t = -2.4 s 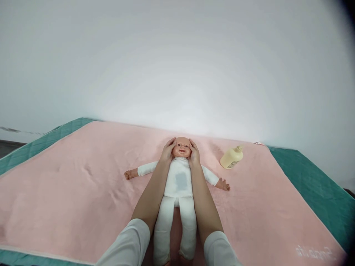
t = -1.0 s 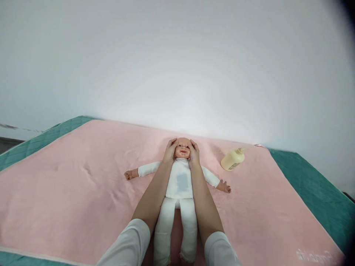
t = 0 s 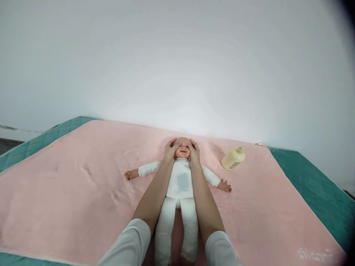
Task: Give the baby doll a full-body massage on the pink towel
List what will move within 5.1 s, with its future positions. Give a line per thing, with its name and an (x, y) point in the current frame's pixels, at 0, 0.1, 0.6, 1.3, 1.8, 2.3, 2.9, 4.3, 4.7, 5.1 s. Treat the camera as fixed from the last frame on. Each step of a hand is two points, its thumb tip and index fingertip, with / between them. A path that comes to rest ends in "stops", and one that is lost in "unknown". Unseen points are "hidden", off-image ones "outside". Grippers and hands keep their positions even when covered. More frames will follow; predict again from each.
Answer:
left hand: (181, 142)/(177, 139) (181, 141)/(177, 139) (179, 140)/(177, 139) (181, 142)/(177, 139) (179, 141)/(177, 139) (180, 140)/(177, 139) (180, 141)/(177, 139) (179, 142)/(177, 137) (183, 156)/(177, 141) (182, 157)/(178, 142)

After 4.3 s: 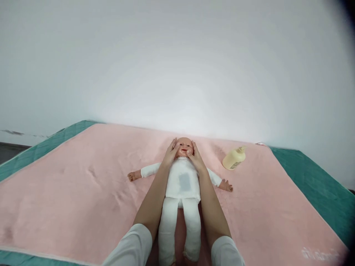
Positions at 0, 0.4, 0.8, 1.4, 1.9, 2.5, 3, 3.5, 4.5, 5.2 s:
left hand: (180, 143)/(178, 139) (184, 157)/(178, 142) (183, 157)/(179, 143) (182, 154)/(180, 143) (184, 157)/(178, 142) (182, 154)/(178, 142) (183, 155)/(177, 141) (183, 155)/(178, 142) (183, 155)/(176, 141) (180, 152)/(176, 141)

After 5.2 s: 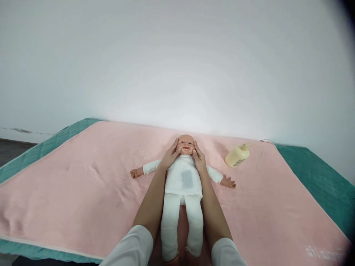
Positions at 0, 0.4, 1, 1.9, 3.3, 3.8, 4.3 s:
right hand: (193, 150)/(194, 141) (187, 153)/(194, 141) (190, 151)/(195, 141) (187, 153)/(194, 141) (187, 153)/(194, 141) (191, 151)/(194, 141) (193, 150)/(194, 141)

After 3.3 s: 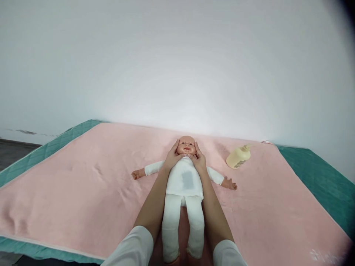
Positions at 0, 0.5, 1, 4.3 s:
left hand: (187, 154)/(178, 139) (185, 151)/(178, 139) (183, 150)/(178, 140) (148, 164)/(146, 166)
right hand: (188, 154)/(195, 142) (191, 152)/(195, 142) (194, 151)/(195, 142) (229, 174)/(224, 170)

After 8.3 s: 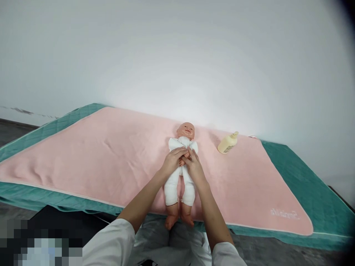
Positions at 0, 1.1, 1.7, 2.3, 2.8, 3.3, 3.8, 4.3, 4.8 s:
left hand: (182, 157)/(188, 153) (146, 147)/(140, 145) (182, 151)/(184, 147) (186, 158)/(194, 156) (181, 156)/(187, 151) (148, 143)/(146, 141) (150, 144)/(139, 142) (175, 149)/(175, 144) (187, 160)/(190, 161)
right hand: (185, 161)/(179, 156) (219, 158)/(222, 159) (191, 161)/(189, 156) (183, 163)/(178, 162) (186, 164)/(182, 159) (220, 154)/(221, 154) (217, 157)/(220, 160) (214, 154)/(220, 154) (188, 152)/(186, 148)

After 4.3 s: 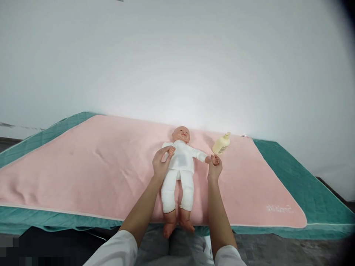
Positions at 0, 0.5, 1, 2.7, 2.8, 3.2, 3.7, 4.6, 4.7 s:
left hand: (170, 154)/(169, 149) (183, 164)/(185, 164) (179, 165)/(181, 164) (153, 147)/(144, 145) (157, 146)/(150, 141) (176, 151)/(179, 146) (179, 159)/(185, 155) (142, 148)/(137, 146) (142, 149)/(137, 147)
right hand: (209, 156)/(215, 155) (183, 156)/(181, 152) (176, 162)/(177, 153) (213, 156)/(214, 157) unknown

